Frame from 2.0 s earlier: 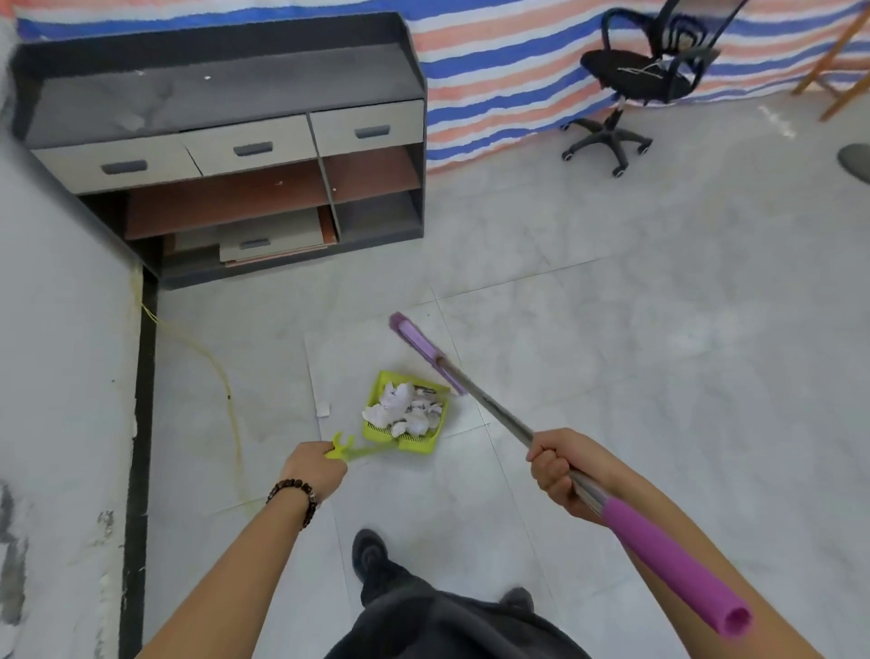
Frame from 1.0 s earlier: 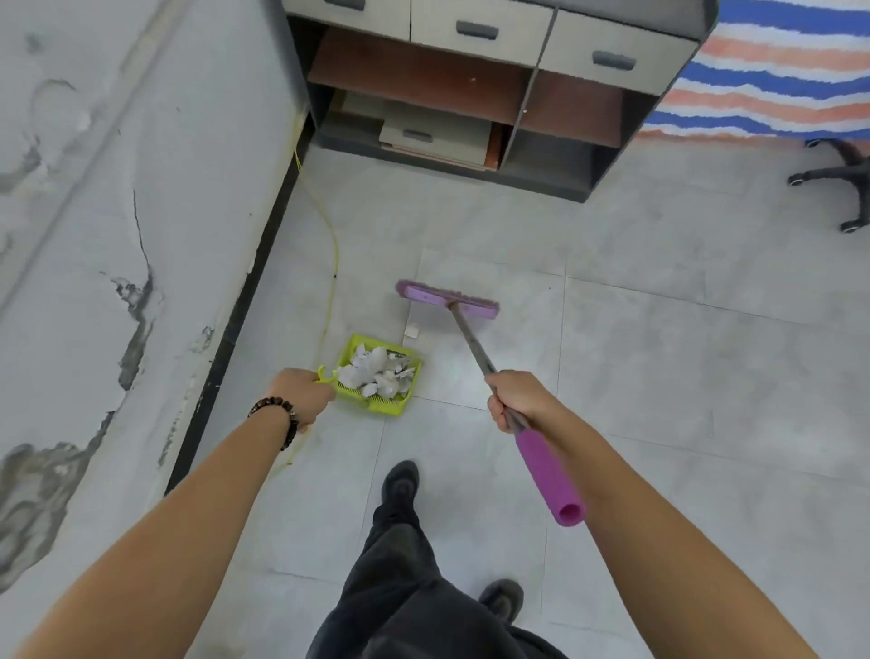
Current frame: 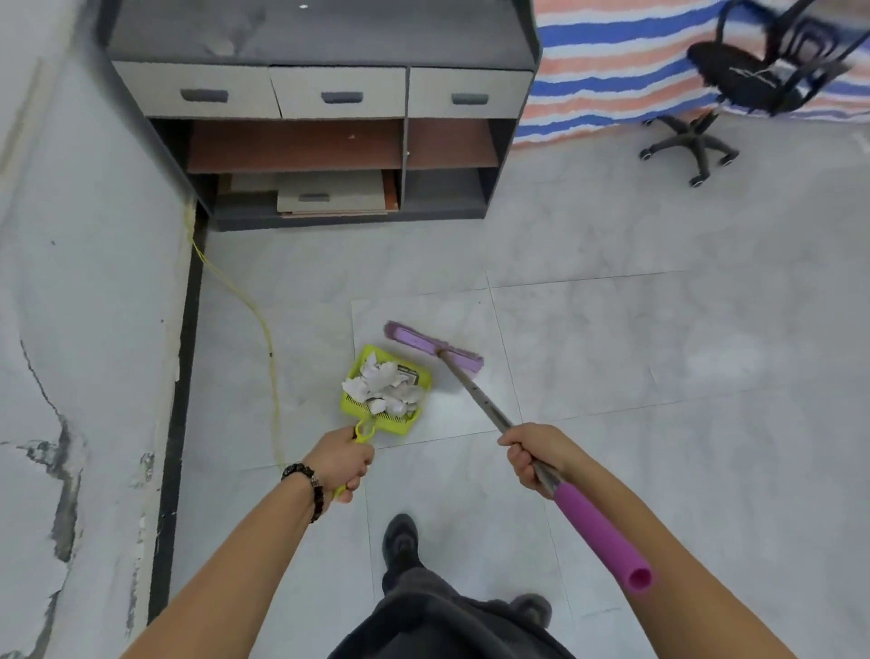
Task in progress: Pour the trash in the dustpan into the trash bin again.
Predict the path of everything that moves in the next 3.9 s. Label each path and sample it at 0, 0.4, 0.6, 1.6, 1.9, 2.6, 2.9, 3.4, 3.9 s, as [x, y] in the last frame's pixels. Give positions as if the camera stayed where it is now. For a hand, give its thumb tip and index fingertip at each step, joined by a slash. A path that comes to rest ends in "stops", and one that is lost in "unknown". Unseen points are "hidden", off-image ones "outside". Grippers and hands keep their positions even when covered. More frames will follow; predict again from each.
green long-handled dustpan: [382, 410] [561, 379] [695, 408] outside outside outside outside outside outside
purple broom with metal handle: [492, 412] [663, 454] [787, 503] outside outside outside outside outside outside
pile of crumpled paper trash: [383, 387] [543, 357] [657, 385] outside outside outside outside outside outside
left hand: [363, 462]/[368, 452] [523, 431]/[537, 423] [639, 443]/[658, 444] outside outside outside outside outside outside
right hand: [503, 448]/[511, 444] [656, 496]/[676, 500] [760, 545]/[798, 557] outside outside outside outside outside outside

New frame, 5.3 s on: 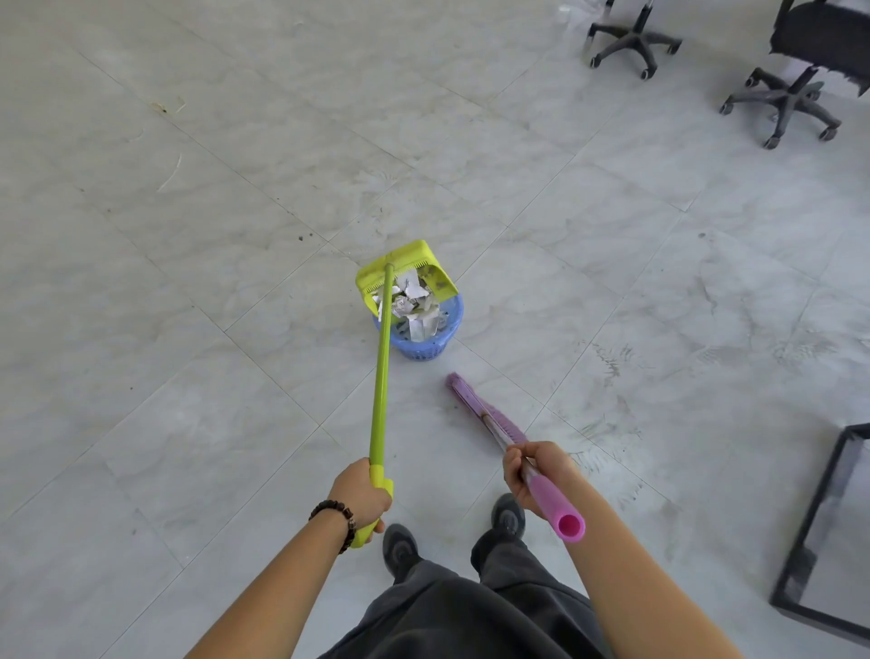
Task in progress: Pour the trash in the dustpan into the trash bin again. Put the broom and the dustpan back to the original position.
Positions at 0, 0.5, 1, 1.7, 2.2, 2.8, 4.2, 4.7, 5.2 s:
green long-handled dustpan: [394, 283] [400, 282] [405, 272] [393, 290] [362, 298] [369, 222] [792, 95] outside outside
purple broom with metal handle: [507, 443] [498, 446] [501, 448] [509, 437] [484, 442] [516, 413] outside outside outside
pile of crumpled paper trash: [415, 307] [414, 312] [418, 329] [418, 329] [418, 329] hidden hidden hidden hidden
left hand: [381, 493]/[385, 484] [359, 486]/[364, 487] [378, 497]/[379, 495] [401, 468]/[397, 461] [380, 443]/[384, 439] [408, 321]/[406, 323] [803, 91]/[812, 78] outside outside
right hand: [507, 456]/[509, 451] [490, 464]/[495, 457] [495, 471]/[498, 463] [506, 459]/[514, 452] [496, 438]/[516, 442] [532, 394]/[545, 392] outside outside outside

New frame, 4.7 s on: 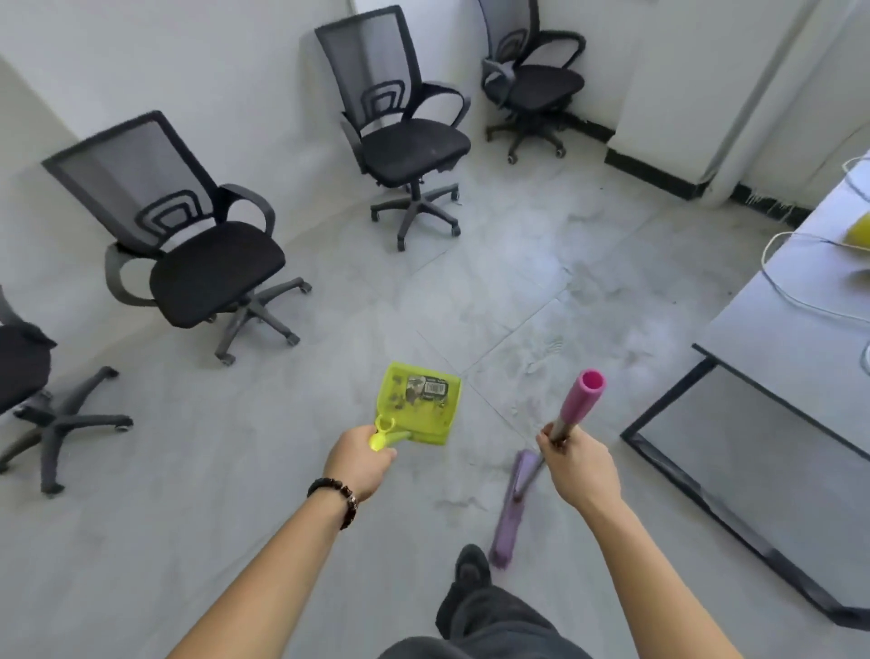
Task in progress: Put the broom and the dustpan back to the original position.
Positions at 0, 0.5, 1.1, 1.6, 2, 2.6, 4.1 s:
green long-handled dustpan: [415, 409] [438, 236] [531, 118] [594, 45] [628, 32] [675, 34] [674, 10]
purple broom with metal handle: [542, 458] [508, 251] [579, 111] [636, 41] [670, 28] [715, 11] [718, 1]
left hand: [387, 451]/[390, 454] [413, 227]/[417, 225] [516, 91]/[521, 95] [574, 20]/[576, 24] [623, 9]/[624, 14] outside/[679, 6] outside
right hand: [545, 435]/[547, 446] [513, 230]/[518, 224] [596, 98]/[600, 101] [645, 27]/[648, 30] [688, 16]/[692, 20] [725, 4]/[722, 10] outside/[727, 1]

